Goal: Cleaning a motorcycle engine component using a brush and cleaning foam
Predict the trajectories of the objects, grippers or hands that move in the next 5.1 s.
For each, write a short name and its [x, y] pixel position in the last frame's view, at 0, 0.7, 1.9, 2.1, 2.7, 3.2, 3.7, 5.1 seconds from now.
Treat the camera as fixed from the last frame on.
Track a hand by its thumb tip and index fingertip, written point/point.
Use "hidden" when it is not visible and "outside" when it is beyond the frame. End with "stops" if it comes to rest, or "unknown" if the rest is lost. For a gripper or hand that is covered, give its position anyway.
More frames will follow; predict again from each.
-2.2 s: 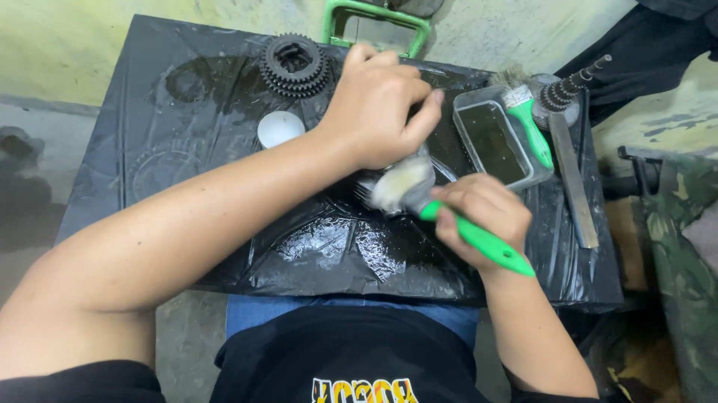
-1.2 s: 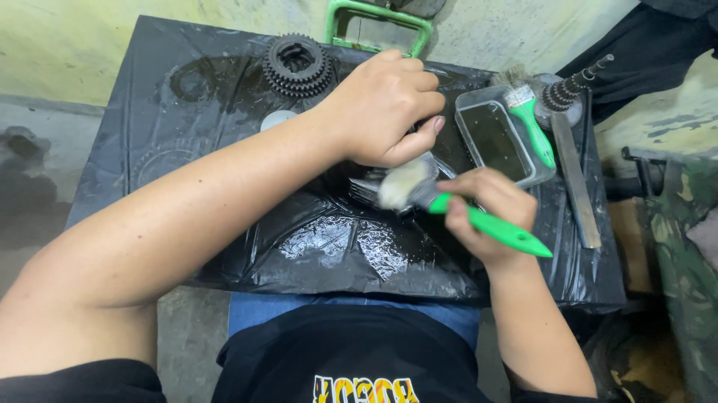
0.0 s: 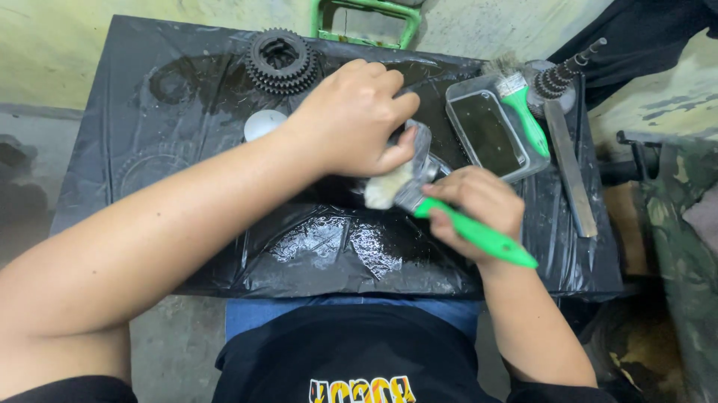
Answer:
green-handled paintbrush with white bristles: [438, 210] [450, 194] [465, 185] [446, 206] [439, 226] [431, 223] [436, 220] [457, 175]
finned metal engine cylinder block: [390, 162] [377, 170] [374, 174] [374, 176] [405, 173] [405, 166] [383, 156] [383, 156]
left hand: [414, 134]/[395, 115] [427, 147]/[402, 127] [416, 128]/[402, 116] [418, 127]/[399, 118] [440, 119]/[427, 110] [443, 126]/[424, 120] [418, 64]/[399, 55] [332, 44]/[347, 70]
right hand: [432, 205]/[427, 197] [451, 180]/[446, 180] [473, 167]/[465, 178] [447, 196]/[435, 194] [439, 216]/[430, 211] [424, 215]/[418, 207] [429, 218]/[422, 205] [449, 159]/[467, 186]

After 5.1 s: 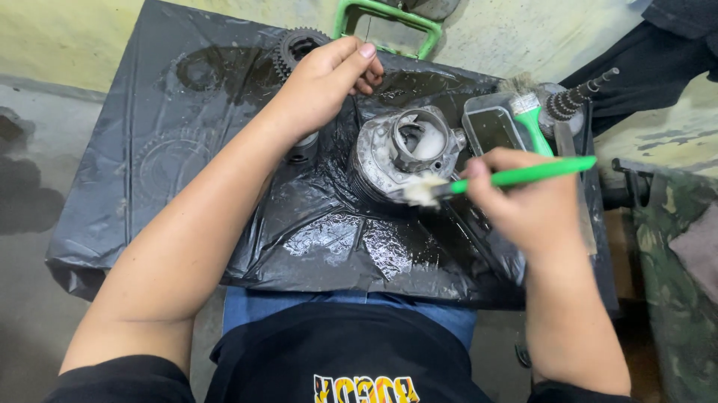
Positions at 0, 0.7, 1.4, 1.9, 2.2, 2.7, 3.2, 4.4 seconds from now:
green-handled paintbrush with white bristles: [477, 184] [461, 82] [377, 112] [445, 70] [485, 94] [502, 109] [497, 108] [493, 115]
left hand: [369, 49]/[378, 74] [347, 31]/[363, 49] [317, 14]/[349, 38] [316, 17]/[353, 44] [326, 21]/[355, 48] [358, 43]/[368, 60] [359, 52]/[367, 70] [359, 55]/[367, 74]
right hand: [471, 168]/[486, 195] [460, 60]/[467, 94] [359, 110]/[390, 122] [443, 49]/[479, 90] [487, 74]/[521, 119] [500, 87]/[486, 101] [497, 82]/[477, 102] [488, 88]/[468, 116]

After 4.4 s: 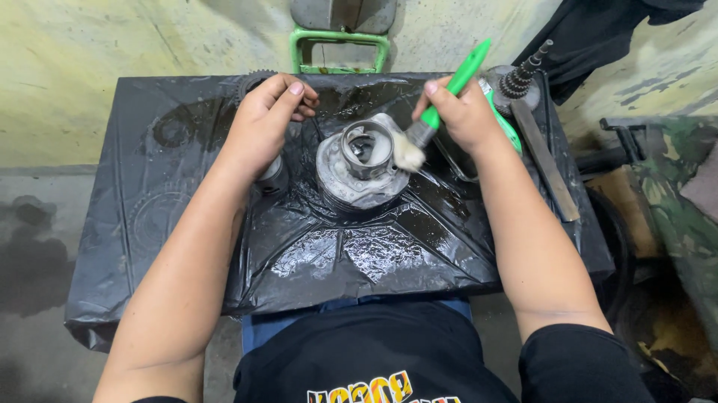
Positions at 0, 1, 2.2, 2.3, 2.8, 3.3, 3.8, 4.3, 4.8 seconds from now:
left hand: [298, 86]/[311, 100] [287, 73]/[303, 87] [234, 59]/[291, 68] [219, 59]/[273, 62] [134, 73]/[242, 44] [150, 76]/[263, 57] [156, 75]/[267, 49] [152, 74]/[272, 59] [146, 87]/[292, 29]
right hand: [425, 87]/[417, 115] [424, 79]/[409, 95] [434, 77]/[417, 101] [434, 82]/[420, 107] [437, 77]/[423, 112] [438, 73]/[419, 103] [430, 78]/[413, 102] [436, 82]/[419, 110] [435, 79]/[418, 109]

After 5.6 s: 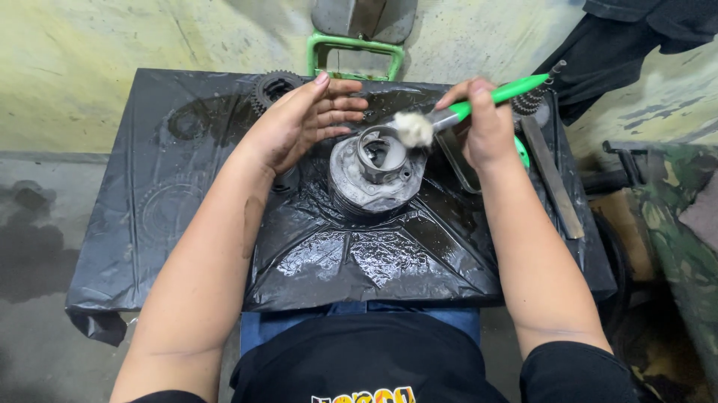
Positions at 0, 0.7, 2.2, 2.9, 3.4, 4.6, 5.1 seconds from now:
green-handled paintbrush with white bristles: [466, 109] [443, 124] [448, 100] [442, 112] [444, 119] [436, 107] [420, 115]
left hand: [326, 74]/[360, 88] [327, 77]/[361, 87] [328, 77]/[359, 89] [322, 78]/[359, 82] [323, 82]/[358, 85] [309, 68]/[359, 80] [296, 60]/[335, 53]
right hand: [476, 85]/[446, 106] [438, 100]/[422, 120] [438, 96]/[436, 77] [440, 102]/[429, 104] [448, 101]/[429, 74] [435, 92]/[434, 97] [435, 113]/[420, 118]

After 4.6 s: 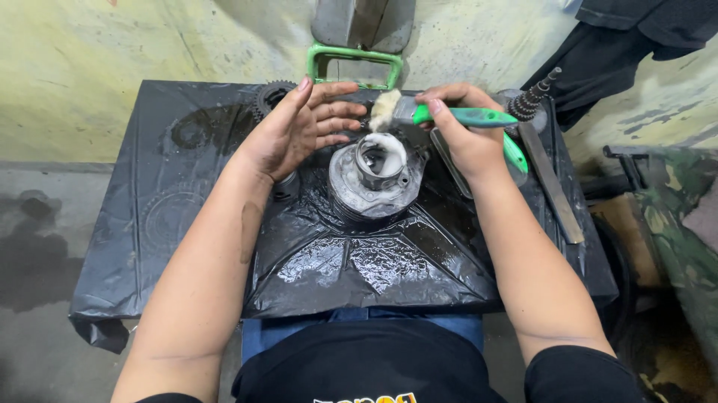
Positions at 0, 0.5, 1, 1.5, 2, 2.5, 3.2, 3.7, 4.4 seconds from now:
green-handled paintbrush with white bristles: [433, 114] [417, 122] [448, 117] [441, 114] [450, 122] [457, 140] [462, 133] [472, 142] [458, 151]
left hand: [307, 78]/[357, 89] [295, 70]/[334, 63] [296, 70]/[337, 66] [302, 74]/[341, 71] [305, 75]/[346, 77] [314, 79]/[350, 83] [318, 82]/[351, 86] stops
right hand: [431, 100]/[431, 105] [431, 120]/[416, 125] [478, 87]/[454, 117] [458, 86]/[443, 115] [476, 75]/[458, 110] [468, 86]/[459, 130] [483, 82]/[459, 122] [482, 88]/[470, 135] [447, 106]/[451, 149]

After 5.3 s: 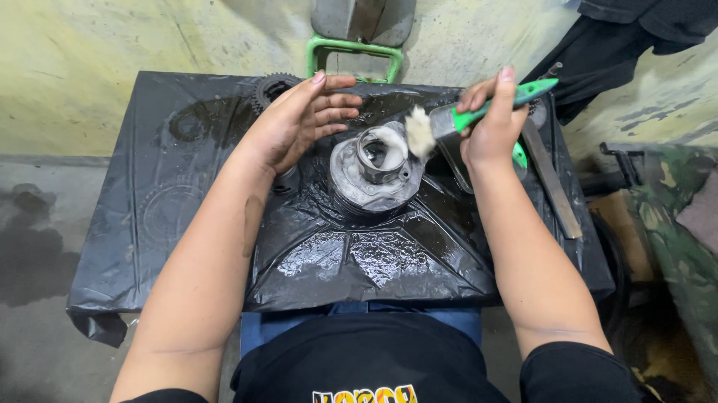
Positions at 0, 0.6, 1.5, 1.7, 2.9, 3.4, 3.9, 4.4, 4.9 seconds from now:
green-handled paintbrush with white bristles: [469, 115] [419, 119] [453, 122] [455, 141] [454, 121] [445, 117] [452, 117] [444, 114] [442, 121]
left hand: [322, 75]/[353, 82] [313, 71]/[339, 75] [318, 74]/[344, 76] stops
right hand: [510, 71]/[477, 106] [440, 90]/[419, 114] [501, 70]/[477, 104] [493, 69]/[474, 109] [492, 65]/[472, 93] [476, 72]/[460, 101] [486, 66]/[468, 100] [468, 74]/[455, 100] [469, 84]/[452, 117]

